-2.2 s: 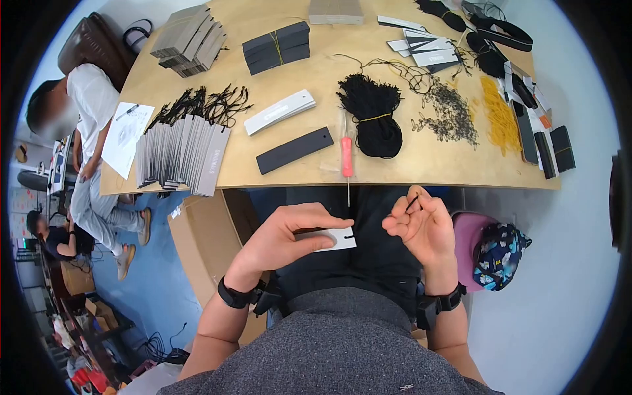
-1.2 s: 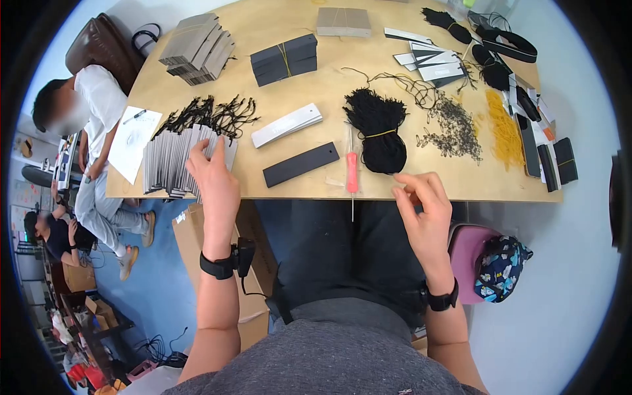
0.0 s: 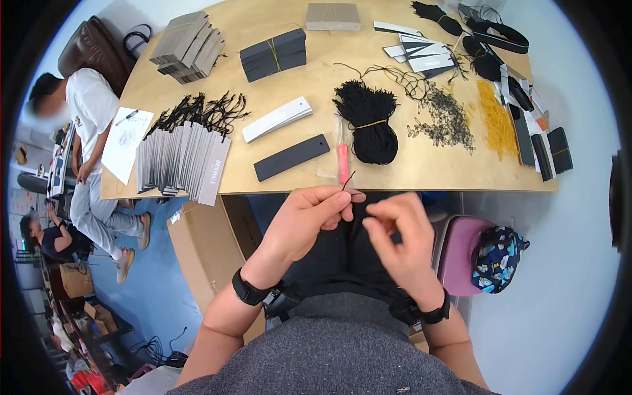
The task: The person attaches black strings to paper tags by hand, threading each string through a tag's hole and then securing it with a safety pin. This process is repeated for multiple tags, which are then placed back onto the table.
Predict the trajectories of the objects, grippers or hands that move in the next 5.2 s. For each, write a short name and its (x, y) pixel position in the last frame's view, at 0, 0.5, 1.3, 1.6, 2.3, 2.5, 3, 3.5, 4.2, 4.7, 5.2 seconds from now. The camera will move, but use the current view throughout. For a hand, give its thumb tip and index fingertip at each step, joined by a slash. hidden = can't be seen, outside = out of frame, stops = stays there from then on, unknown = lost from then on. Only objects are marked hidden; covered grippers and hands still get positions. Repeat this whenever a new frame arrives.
black string: (349, 190) (357, 210) (350, 200) (351, 200) (352, 199) (351, 198) (354, 194) (352, 195) (343, 196) (351, 203) (349, 203)
small safety pin: hidden hidden (415, 136) (421, 141) (366, 194) (363, 196) (357, 198) (354, 197) (346, 201) (354, 204) (350, 204)
left hand: (345, 196)/(359, 197) (354, 222)/(365, 217) (347, 203)/(349, 200) (347, 201)/(348, 197) (345, 203)/(348, 197) (345, 201)/(348, 197) (347, 195)/(350, 191) (344, 196)/(347, 191) (329, 201)/(339, 195) (345, 208)/(348, 201) (342, 205)/(347, 199)
right hand: (364, 225)/(373, 210) (370, 204)/(369, 201) (420, 139)/(421, 134) (422, 146)/(424, 142) (373, 182)/(373, 186) (368, 185)/(369, 190) (364, 187)/(368, 191) (360, 201)/(362, 188) (354, 207)/(360, 198) (364, 201)/(363, 183) (364, 204)/(360, 194)

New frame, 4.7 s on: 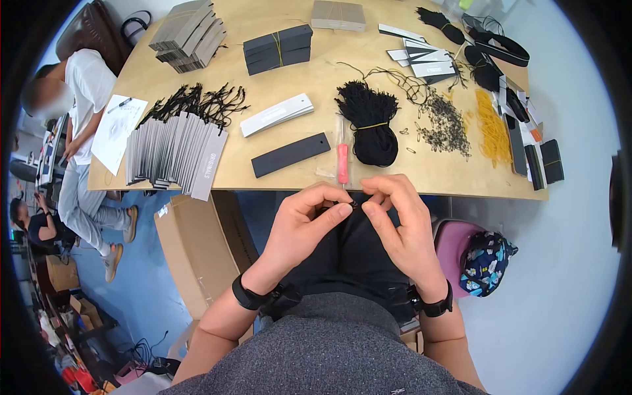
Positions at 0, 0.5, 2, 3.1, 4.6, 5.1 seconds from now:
light gray paper tag: (276, 114) (276, 114) (276, 114) (276, 114) (286, 114) (295, 149)
black string: (354, 204) (352, 204) (350, 202) (362, 199) (362, 229) (359, 234)
left hand: (347, 208)/(350, 202) (345, 205)/(350, 199) (341, 203)/(342, 202) (344, 205)/(354, 197) (298, 126)/(292, 108) (306, 151)/(302, 137)
right hand: (368, 203)/(368, 184) (368, 206)/(365, 195) (362, 208)/(367, 197) (370, 203)/(377, 198) (368, 230)/(370, 232) (365, 236)/(368, 236)

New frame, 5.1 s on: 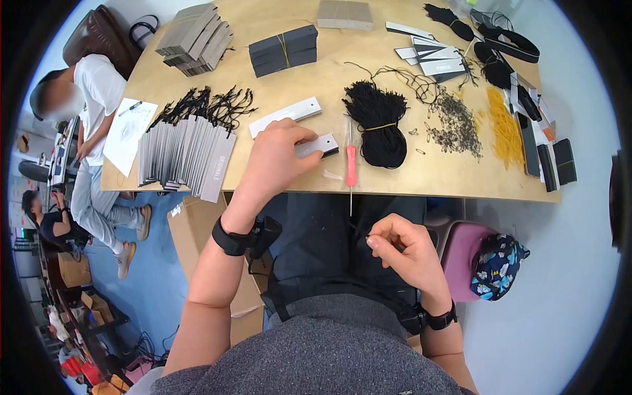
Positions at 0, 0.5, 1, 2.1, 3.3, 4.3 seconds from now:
light gray paper tag: (302, 151) (328, 217) (331, 209) (323, 237) (320, 227) (234, 139)
black string: (365, 237) (376, 240) (355, 221) (349, 231) (344, 233) (251, 87)
left hand: (313, 153)/(309, 139) (336, 229)/(340, 205) (341, 215)/(342, 196) (328, 245)/(338, 232) (330, 234)/(338, 220) (234, 140)/(230, 93)
right hand: (371, 240)/(374, 240) (382, 240)/(384, 242) (364, 228)/(363, 233) (357, 223)/(353, 227) (337, 244)/(338, 233) (408, 226)/(387, 215)

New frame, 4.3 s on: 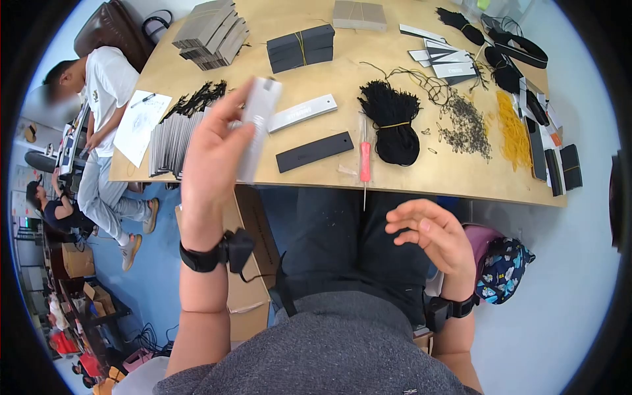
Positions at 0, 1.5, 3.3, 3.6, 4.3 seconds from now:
light gray paper tag: (254, 129) (238, 159) stops
black string: (271, 80) (266, 103) stops
small safety pin: hidden (434, 151) (441, 148) (439, 145) (435, 135)
left hand: (254, 130)/(251, 84) (370, 180)/(382, 186) (369, 193)/(371, 197) (369, 194)/(371, 198) (363, 192)/(367, 196)
right hand: (420, 221)/(401, 210) (347, 274)/(344, 266) (443, 152)/(446, 149) (440, 152)/(445, 152) (438, 141)/(443, 140)

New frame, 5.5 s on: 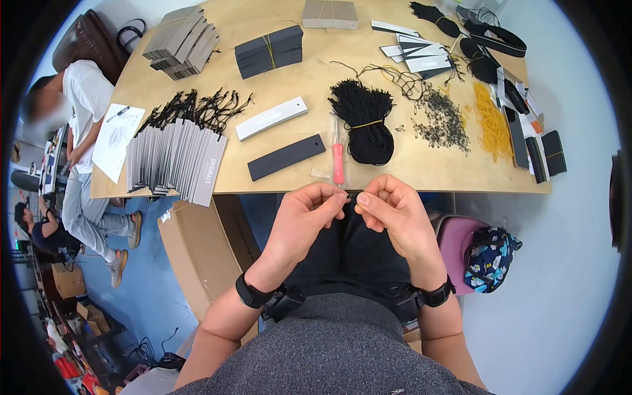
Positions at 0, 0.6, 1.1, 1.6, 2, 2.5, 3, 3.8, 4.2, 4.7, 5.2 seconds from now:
black string: (348, 197) (349, 197) (347, 198) (344, 201) (348, 201) (352, 212) (348, 213) (346, 214) (346, 208) (347, 209) (360, 214)
left hand: (341, 196)/(347, 197) (340, 194)/(344, 196) (339, 196)/(343, 198) (327, 207)/(337, 205) (328, 206)/(341, 204) (339, 218)/(346, 208) (339, 211)/(346, 207) (339, 219)/(342, 211) (340, 211)/(341, 206) (339, 216)/(343, 206) (340, 217)/(347, 210)
right hand: (362, 193)/(364, 195) (359, 195)/(361, 196) (358, 203)/(358, 189) (359, 202)/(364, 199) (367, 202)/(375, 199) (354, 220)/(363, 216) (357, 225)/(363, 216) (355, 217)/(358, 209) (355, 215)/(361, 209) (352, 215)/(359, 210) (370, 216)/(375, 215)

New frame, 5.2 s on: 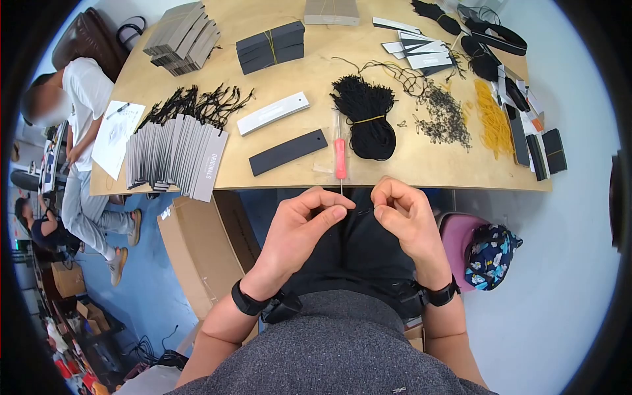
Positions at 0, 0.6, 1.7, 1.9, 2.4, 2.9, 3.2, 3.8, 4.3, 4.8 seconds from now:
light gray paper tag: (273, 113) (273, 113) (287, 138) (291, 144) (308, 192) (319, 212) (322, 205) (317, 231) (315, 237) (313, 226)
black string: (362, 208) (357, 209) (364, 222) (365, 223) (367, 225) (360, 225) (347, 213) (345, 226) (341, 232) (339, 233)
left hand: (343, 212)/(349, 205) (341, 222)/(352, 202) (298, 140)/(292, 123) (305, 150)/(300, 133) (311, 196)/(310, 173) (331, 221)/(333, 197) (335, 213)/(336, 197) (326, 239)/(335, 227) (325, 243)/(334, 233) (326, 231)/(333, 220)
right hand: (373, 211)/(378, 210) (387, 223)/(386, 187) (368, 223)/(371, 228) unknown

